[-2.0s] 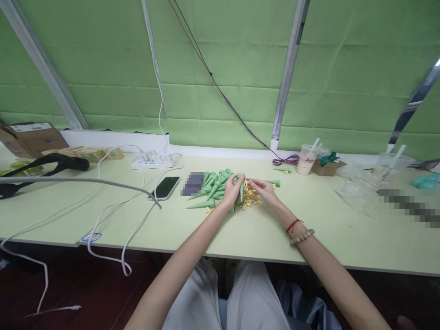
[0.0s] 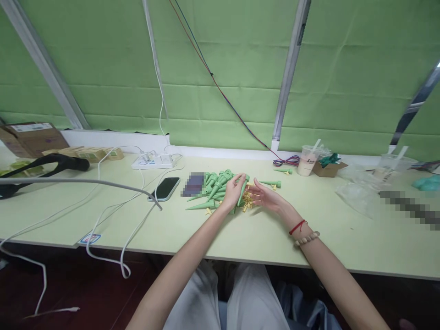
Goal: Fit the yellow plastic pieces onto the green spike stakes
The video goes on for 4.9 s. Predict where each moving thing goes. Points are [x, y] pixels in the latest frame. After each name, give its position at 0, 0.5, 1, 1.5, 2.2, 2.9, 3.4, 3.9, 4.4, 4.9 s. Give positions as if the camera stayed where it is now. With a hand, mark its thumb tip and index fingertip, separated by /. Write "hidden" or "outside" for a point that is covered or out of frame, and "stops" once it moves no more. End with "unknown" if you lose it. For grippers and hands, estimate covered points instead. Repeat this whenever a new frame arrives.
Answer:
green spike stake: [243, 190] [243, 190] [241, 183] [243, 183] [242, 181] [246, 184] [244, 185] [243, 183] [245, 181] [245, 180]
left hand: [247, 175]/[248, 176] [249, 175]/[255, 183] [250, 176]/[249, 179] [249, 177]/[254, 177] [245, 174]/[252, 175] [249, 176]/[254, 184] [252, 175]/[257, 179] [247, 174]/[251, 183] [249, 174]/[254, 178] [245, 172]/[254, 180]
right hand: [252, 181]/[246, 188] [251, 186]/[244, 197] [247, 189]/[247, 192] [248, 187]/[247, 190] [250, 182]/[246, 188] [249, 189]/[253, 191] [250, 186]/[248, 189] [246, 188]/[246, 190] [247, 187]/[248, 189] [250, 183]/[249, 189]

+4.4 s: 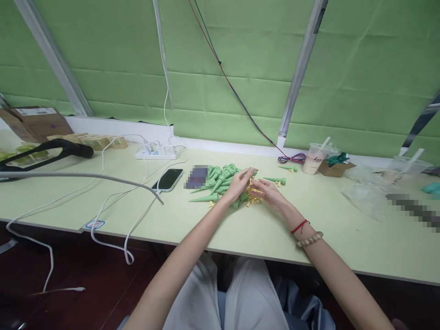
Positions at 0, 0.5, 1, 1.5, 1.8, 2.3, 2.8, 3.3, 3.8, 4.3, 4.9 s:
left hand: [255, 169]/[260, 173] [251, 166]/[259, 175] [254, 168]/[259, 175] [254, 170]/[258, 176] [260, 174]/[260, 177] [253, 169]/[250, 182] [255, 171]/[250, 183] [254, 170]/[254, 179] [260, 174]/[258, 182] [256, 171]/[252, 182] [251, 165]/[252, 180]

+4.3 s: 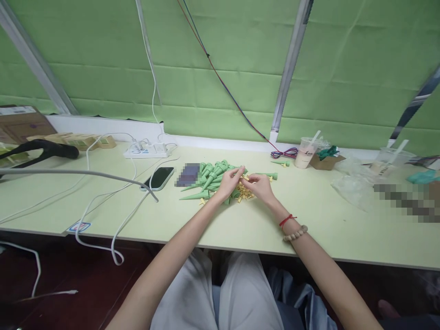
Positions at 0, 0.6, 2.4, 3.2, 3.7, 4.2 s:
left hand: [245, 167]/[242, 178] [239, 162]/[241, 177] [241, 164]/[235, 180] stops
right hand: [242, 179]/[244, 187] [242, 175]/[239, 180] [240, 176]/[240, 181] [241, 176]/[238, 181] [241, 179]/[244, 182] [243, 177]/[241, 180]

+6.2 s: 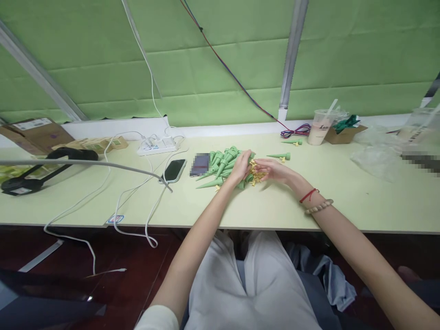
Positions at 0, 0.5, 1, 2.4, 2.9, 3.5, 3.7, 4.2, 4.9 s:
green spike stake: [248, 158] [254, 158] [251, 157] [250, 158] [252, 156] [249, 154] [250, 155] [250, 155] [238, 153]
left hand: [253, 148]/[258, 156] [262, 153]/[263, 160] [260, 153]/[257, 153] [254, 149]/[254, 161] [258, 148]/[260, 156] [254, 147]/[257, 156] [255, 147]/[259, 155] [255, 148]/[256, 158] [242, 144]/[244, 151]

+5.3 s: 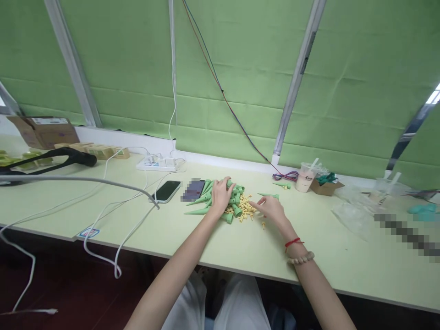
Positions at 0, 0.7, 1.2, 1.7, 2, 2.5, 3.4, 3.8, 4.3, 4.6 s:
green spike stake: [271, 195] [271, 195] [271, 188] [254, 189] [254, 189] [256, 192] [258, 198] [251, 190] [245, 193] [246, 188]
small yellow plastic piece: [273, 201] [273, 201] [277, 193] [258, 199] [258, 198] [260, 196] [258, 192] [257, 190] [252, 190] [252, 192]
left hand: [235, 184]/[231, 179] [239, 188]/[241, 183] [250, 201]/[255, 198] [252, 199]/[251, 188] [256, 206]/[256, 190] [257, 206]/[258, 188] [261, 196]/[258, 207] [252, 189]/[253, 196] [247, 187]/[247, 198] [247, 187]/[247, 195]
right hand: [251, 203]/[258, 208] [267, 202]/[274, 191] [273, 191]/[272, 191] [258, 189]/[258, 200] [258, 189]/[256, 191] [262, 186]/[263, 188] [266, 191]/[270, 203] [259, 187]/[259, 193] [253, 191]/[253, 191] [252, 190]/[252, 191]

